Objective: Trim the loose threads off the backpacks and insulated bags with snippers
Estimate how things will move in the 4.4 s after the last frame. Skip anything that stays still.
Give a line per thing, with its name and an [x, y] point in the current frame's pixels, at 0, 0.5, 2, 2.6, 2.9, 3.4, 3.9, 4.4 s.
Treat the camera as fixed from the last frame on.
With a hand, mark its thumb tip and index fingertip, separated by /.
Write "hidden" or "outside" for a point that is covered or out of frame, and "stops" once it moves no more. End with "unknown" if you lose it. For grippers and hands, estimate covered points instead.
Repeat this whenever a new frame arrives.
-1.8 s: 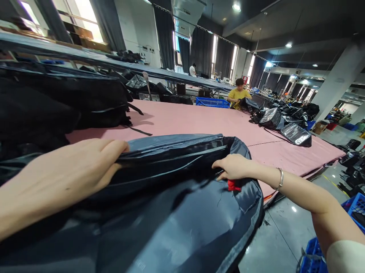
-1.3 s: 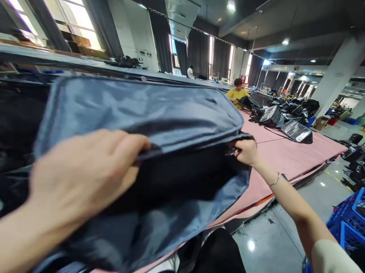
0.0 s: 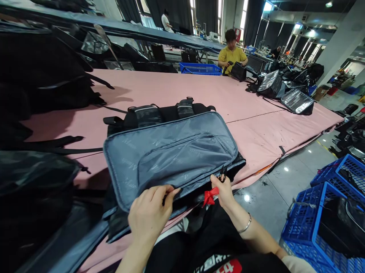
black camouflage backpack with gray lining: [170, 159] [175, 160] [168, 166] [169, 166] [168, 166] [169, 167] [170, 169] [170, 170]
red-handled thread snippers: [217, 186] [231, 184] [218, 203] [218, 202] [217, 203] [218, 203] [212, 203] [214, 199]
left hand: [176, 189]/[169, 192] [193, 193]/[194, 192] [194, 201]/[190, 205] [194, 202]/[191, 206] [194, 202]/[191, 206] [194, 202]/[191, 206] [193, 204]/[191, 206] [192, 205]/[190, 207]
right hand: [211, 176]/[219, 185] [225, 173]/[225, 180] [212, 207]/[213, 202] [211, 205]/[216, 203] [212, 206]/[216, 201] [213, 205]/[214, 202] [209, 210]/[210, 204] [212, 203]/[213, 199]

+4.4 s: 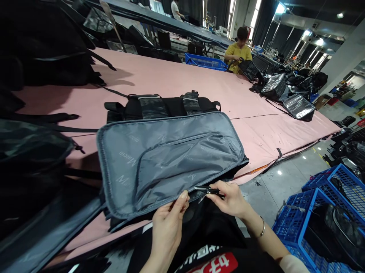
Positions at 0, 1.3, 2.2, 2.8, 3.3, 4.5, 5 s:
red-handled thread snippers: [210, 191] [217, 188] [212, 186] [217, 190] [216, 190] [214, 193] [212, 187]
left hand: [189, 195]/[186, 197] [187, 194]/[184, 198] [187, 195]/[184, 199] [184, 192]/[183, 195] [188, 195]/[185, 193] [177, 196]/[173, 202] [186, 195]/[185, 198]
right hand: [208, 196]/[209, 192] [213, 192]/[214, 189] [208, 192]/[210, 188] [212, 195]/[216, 190] [211, 194]/[214, 190] [210, 198]/[212, 193] [215, 186]/[212, 186]

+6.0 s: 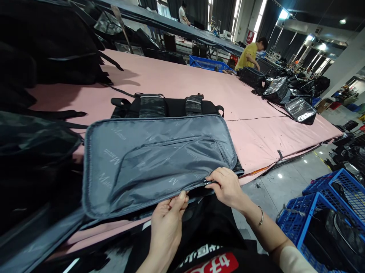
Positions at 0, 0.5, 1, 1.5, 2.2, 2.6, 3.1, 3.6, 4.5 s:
black camouflage backpack with gray lining: [163, 159] [162, 160] [163, 157] [172, 150] [178, 148] stops
red-handled thread snippers: [208, 182] [207, 184] [210, 184] [220, 169] [209, 181] [209, 181] [212, 178] [208, 179] [204, 180]
left hand: [191, 193]/[185, 194] [189, 193]/[184, 194] [176, 197]/[181, 198] [177, 183]/[179, 181] [186, 172]/[186, 177] stops
right hand: [207, 183]/[207, 183] [205, 185]/[208, 186] [217, 178]/[207, 178] [225, 169]/[217, 168] [210, 186]/[211, 182] [208, 186]/[208, 182] [211, 181]/[212, 180] [207, 181]/[207, 184] [205, 185]/[203, 185]

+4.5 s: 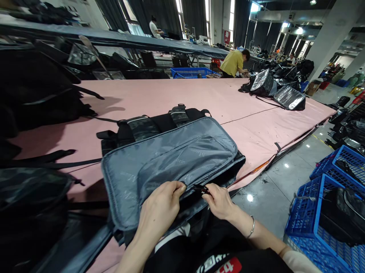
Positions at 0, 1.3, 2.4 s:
red-handled thread snippers: [202, 190] [211, 185] [208, 181]
left hand: [182, 187]/[183, 192] [188, 192]/[186, 189] [184, 186]/[185, 192]
right hand: [204, 195]/[204, 195] [213, 189]/[208, 186] [213, 180]/[205, 178]

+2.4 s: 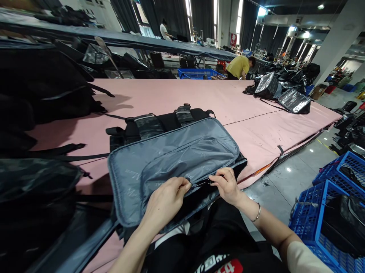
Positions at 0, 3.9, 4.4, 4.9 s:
black camouflage backpack with gray lining: [173, 163] [170, 181] [179, 195] [184, 201]
red-handled thread snippers: [210, 180] [239, 192] [245, 184] [254, 176]
left hand: [187, 184]/[187, 190] [96, 252]/[96, 230] [128, 257]/[131, 247] [113, 268]/[130, 256]
right hand: [215, 180]/[207, 178] [233, 184]/[235, 187] [234, 186]/[235, 181] [244, 173]/[244, 171]

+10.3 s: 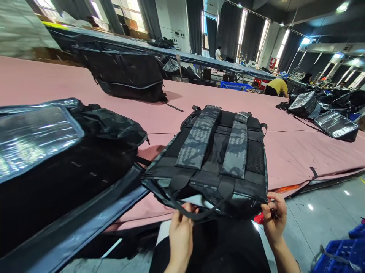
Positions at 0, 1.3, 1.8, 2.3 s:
black camouflage backpack with gray lining: [214, 163] [225, 160] [218, 161] [223, 163]
red-handled thread snippers: [266, 212] [278, 206] [276, 184] [289, 192]
left hand: [190, 204]/[188, 204] [209, 153]/[211, 139] [181, 155]/[178, 154] [169, 160]/[172, 170]
right hand: [265, 206]/[268, 199] [269, 189]/[276, 177] [269, 167]/[266, 172] [279, 172]/[274, 183]

